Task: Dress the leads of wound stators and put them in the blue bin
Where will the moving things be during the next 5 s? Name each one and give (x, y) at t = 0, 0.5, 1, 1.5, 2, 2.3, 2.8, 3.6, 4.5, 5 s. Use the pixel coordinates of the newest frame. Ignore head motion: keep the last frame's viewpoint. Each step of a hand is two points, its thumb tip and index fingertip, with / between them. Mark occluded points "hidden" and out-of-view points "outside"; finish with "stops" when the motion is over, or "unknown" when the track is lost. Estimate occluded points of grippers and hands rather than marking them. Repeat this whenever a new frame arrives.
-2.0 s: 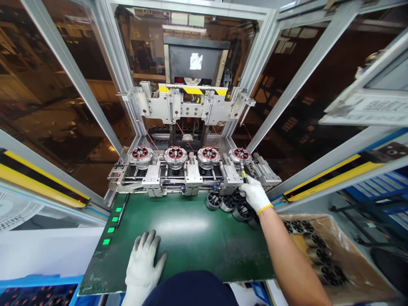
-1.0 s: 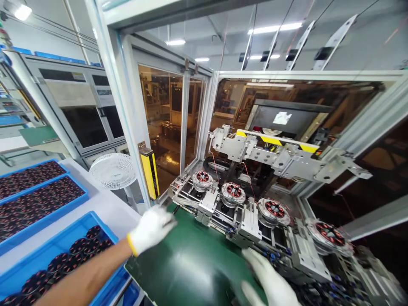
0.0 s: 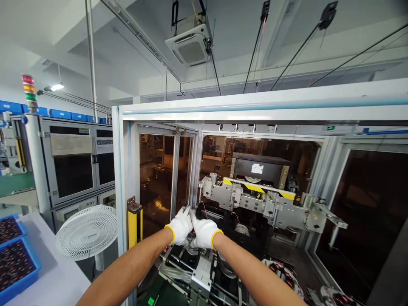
copper-wound stator: (191, 233) outside outside stops
copper-wound stator: (228, 253) (228, 253) (228, 253) (231, 255) (225, 260) (229, 245) outside outside stops
copper-wound stator: (280, 274) (280, 274) (280, 274) (280, 274) (280, 274) (280, 274) (280, 274) (280, 274) (275, 282) (280, 258)
left hand: (189, 244)/(197, 215) outside outside (226, 272)/(227, 247) (221, 275)/(227, 239) (227, 255)/(229, 226) outside outside/(269, 289) (273, 297)/(275, 260) (282, 281)/(281, 244)
right hand: (195, 245)/(191, 212) outside/(261, 271) outside (238, 263)/(234, 230) (230, 282)/(227, 235) (231, 262)/(230, 222) outside outside/(292, 279) (284, 302)/(278, 252) (288, 279)/(281, 233)

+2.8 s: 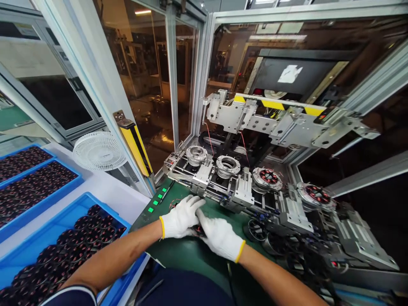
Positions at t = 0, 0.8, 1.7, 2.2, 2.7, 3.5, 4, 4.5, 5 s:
copper-wound stator: (199, 228) (199, 214) stops
copper-wound stator: (268, 177) (268, 177) (266, 180) (282, 163) (238, 218) (168, 228) (174, 222) stops
copper-wound stator: (317, 194) (317, 194) (317, 194) (317, 194) (317, 194) (317, 194) (317, 194) (321, 198) (305, 197)
left hand: (198, 238)/(199, 221) (259, 201)/(265, 183) (262, 187)/(273, 167) (278, 178)/(290, 153) (234, 221)/(251, 208) (173, 239)/(162, 210) (182, 212)/(175, 190) (318, 212)/(328, 195) (310, 210)/(328, 192)
right hand: (202, 235)/(197, 211) (290, 195)/(288, 177) (271, 190)/(281, 160) (286, 177)/(298, 143) unknown

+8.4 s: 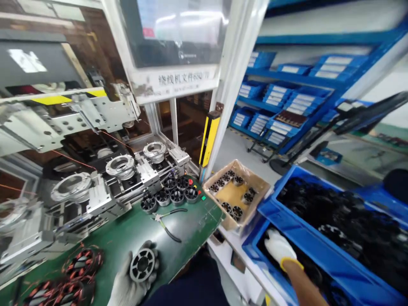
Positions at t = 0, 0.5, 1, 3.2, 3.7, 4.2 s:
bare steel stator core: (143, 265) (145, 258) (120, 258) (81, 285) (63, 289) (74, 294)
black plastic end cap: hidden hidden (171, 237) outside hidden hidden
left hand: (132, 251)/(148, 246) (134, 246)/(149, 239) (112, 284)/(124, 230) (44, 302)/(86, 249) outside/(62, 260) outside/(76, 258)

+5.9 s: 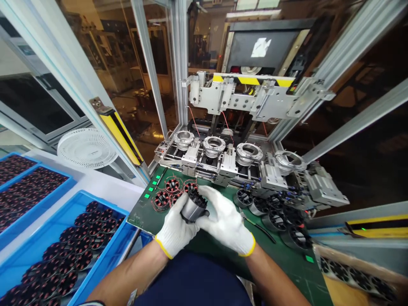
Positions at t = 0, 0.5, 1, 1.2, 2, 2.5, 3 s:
bare steel stator core: (193, 207) (193, 210) (184, 207) (177, 197) (183, 131) (180, 132) (179, 136)
black plastic end cap: (189, 218) (200, 217) hidden hidden hidden hidden hidden
left hand: (188, 194)/(196, 196) (187, 194)/(191, 194) (191, 223)/(178, 184) (182, 233)/(165, 185) (176, 221)/(174, 222) stops
right hand: (198, 215)/(200, 190) (192, 221)/(194, 198) (190, 205)/(184, 209) (184, 197)/(179, 197) (181, 134)/(183, 130) (175, 133)/(183, 130) (179, 150)/(184, 138)

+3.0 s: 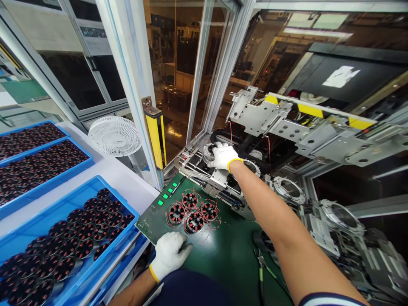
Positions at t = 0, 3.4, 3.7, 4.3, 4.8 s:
bare steel stator core: hidden (252, 281) (254, 297) (210, 276) (214, 262)
black plastic end cap: hidden outside outside (230, 297) (234, 282)
left hand: (188, 244)/(185, 243) (247, 272)/(254, 261) outside/(260, 262) outside/(217, 248) (219, 299)/(222, 240)
right hand: (207, 165)/(215, 153) outside outside outside outside/(252, 297)

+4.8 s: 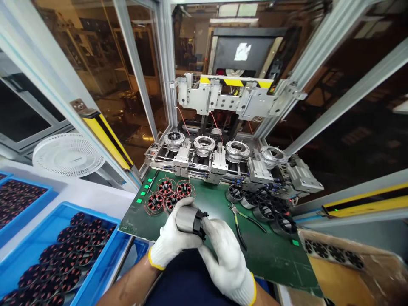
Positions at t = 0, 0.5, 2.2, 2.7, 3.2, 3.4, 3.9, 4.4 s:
bare steel stator core: (187, 219) (192, 215) hidden (212, 218) (204, 214) (199, 229) (184, 231) (186, 226)
black plastic end cap: hidden hidden hidden hidden (297, 238) (217, 242) (201, 236) (200, 228)
right hand: (206, 243)/(205, 222) (216, 242)/(214, 220) outside unknown

